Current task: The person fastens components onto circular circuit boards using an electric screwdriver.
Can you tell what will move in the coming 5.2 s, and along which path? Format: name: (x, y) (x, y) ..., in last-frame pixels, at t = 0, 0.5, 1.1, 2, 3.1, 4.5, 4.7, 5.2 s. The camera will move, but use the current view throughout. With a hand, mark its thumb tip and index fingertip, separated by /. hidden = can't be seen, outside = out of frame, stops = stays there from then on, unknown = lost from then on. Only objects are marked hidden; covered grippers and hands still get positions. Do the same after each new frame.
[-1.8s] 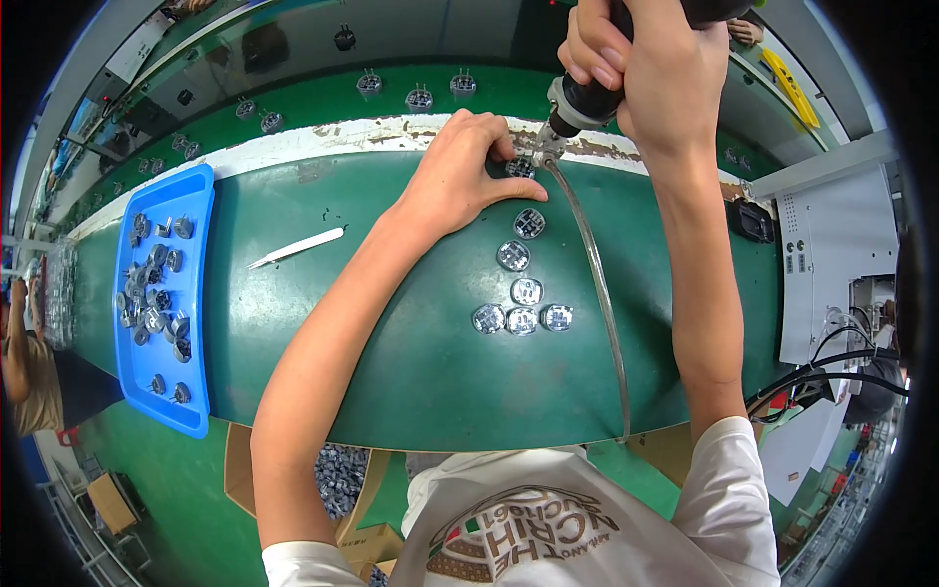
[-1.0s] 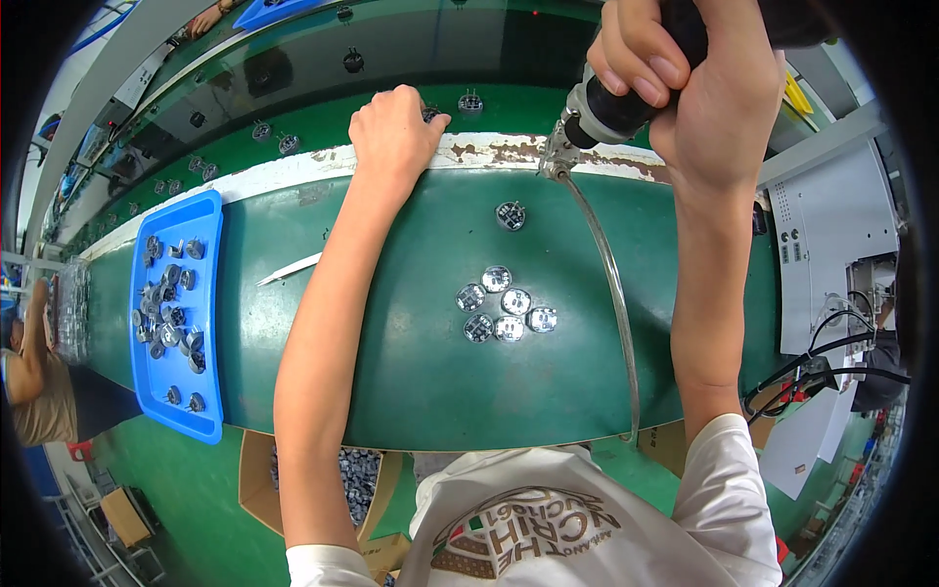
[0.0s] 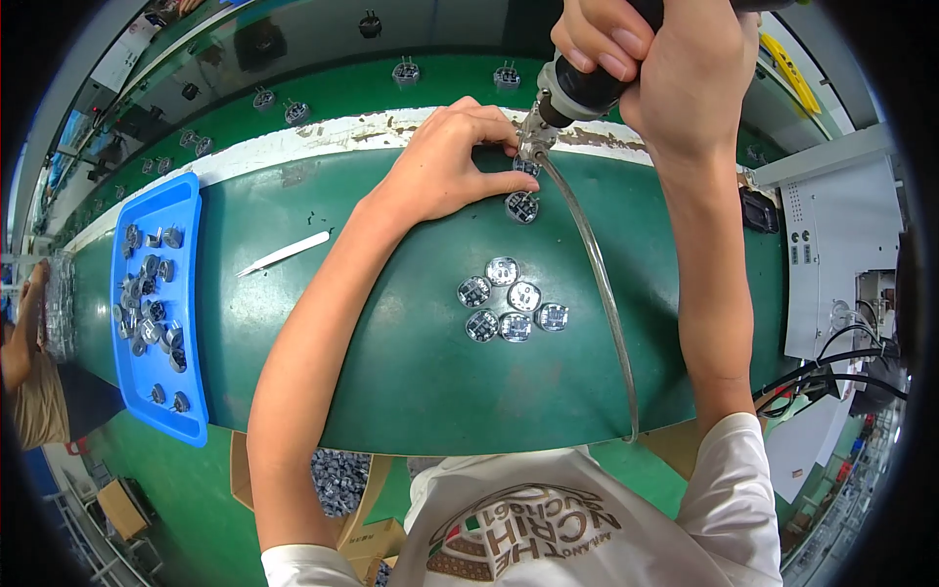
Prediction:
black electric screwdriver: (578, 85) (571, 78) (673, 82) (580, 84) (672, 73) (582, 92) (586, 83) (696, 94)
round circuit board: (525, 166) (526, 166) (520, 159) (513, 161) (519, 216) stops
round circuit board: (295, 112) (295, 112) (295, 112) (295, 112) (295, 112) (534, 168) stops
left hand: (531, 187)/(504, 154) (524, 185)/(524, 147) (538, 183)/(497, 148) (537, 187)/(490, 151) (419, 107)/(374, 86) (525, 181)/(536, 151) (529, 180)/(537, 149) (535, 185)/(516, 145)

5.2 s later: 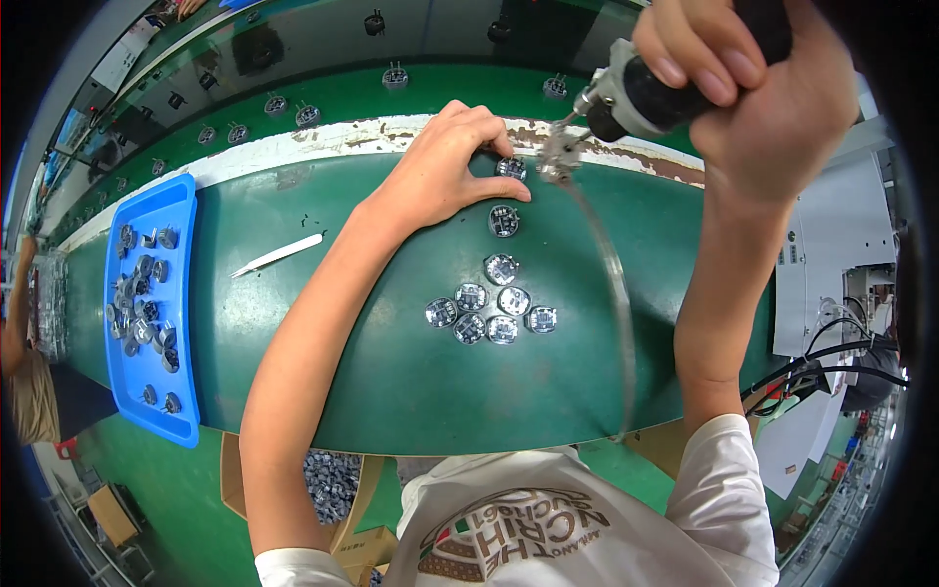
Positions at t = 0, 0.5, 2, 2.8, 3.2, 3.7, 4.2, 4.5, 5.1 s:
black electric screwdriver: (650, 92) (573, 92) (659, 85) (567, 92) (552, 94) (546, 84) (578, 97) stops
round circuit board: (511, 169) (503, 169) (513, 211) stops
round circuit board: (307, 116) (307, 116) (373, 99) (517, 169) (512, 169) (515, 169) (502, 165) stops
left hand: (515, 192)/(496, 153) (514, 197)/(481, 158) (385, 105)/(342, 98) (509, 187)/(503, 156) (513, 187)/(497, 158) (515, 189)/(489, 159) (507, 185)/(479, 155) (514, 190)/(481, 157) (517, 191)/(482, 157)

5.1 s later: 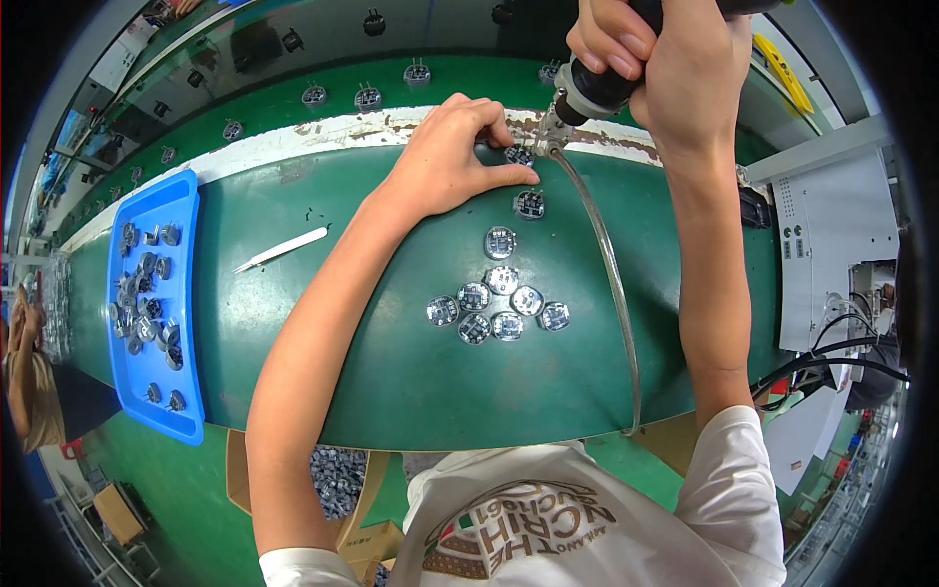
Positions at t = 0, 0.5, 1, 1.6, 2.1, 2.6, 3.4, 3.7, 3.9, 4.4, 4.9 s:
black electric screwdriver: (594, 87) (594, 85) (578, 71) (693, 101) (703, 86) (619, 83) (564, 84) (559, 71) (628, 63) (586, 79) (568, 82)
round circuit board: (528, 204) (528, 204) (528, 204) (541, 236) (533, 264) stops
round circuit board: (518, 156) (519, 155) (518, 156) (525, 191) (514, 217) stops
round circuit board: (367, 98) (367, 98) (367, 98) (367, 98) (442, 77) (538, 158) (522, 160) (522, 159) (512, 152) (505, 155) (503, 154)
left hand: (530, 181)/(495, 147) (531, 181)/(496, 149) (532, 180)/(497, 148) (522, 202)/(501, 155) (449, 94)/(419, 83) (521, 185)/(516, 151) (524, 187)/(516, 153) (524, 187)/(519, 151) (527, 189)/(498, 148) (529, 191)/(489, 146) (528, 191)/(488, 147)

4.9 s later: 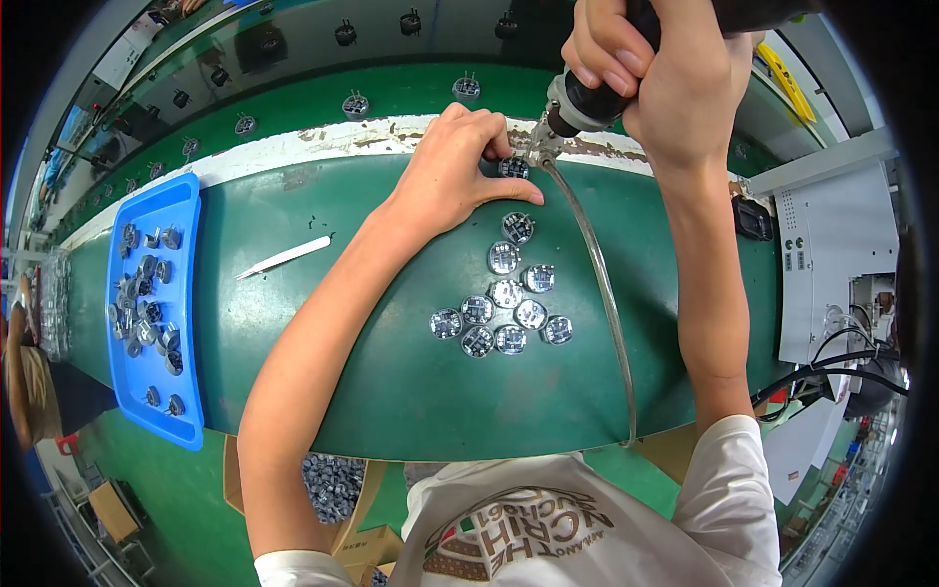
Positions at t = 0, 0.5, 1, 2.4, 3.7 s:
black electric screwdriver: (585, 100) (586, 87) (725, 105) (585, 100) (600, 117)
round circuit board: (514, 167) (513, 170) (521, 210) stops
round circuit board: (465, 88) (465, 88) (465, 88) (536, 171) (512, 165)
left hand: (535, 202)/(495, 158) (537, 209)/(495, 162) (517, 104)/(474, 81) (527, 200)/(507, 160) (529, 199)/(503, 156)

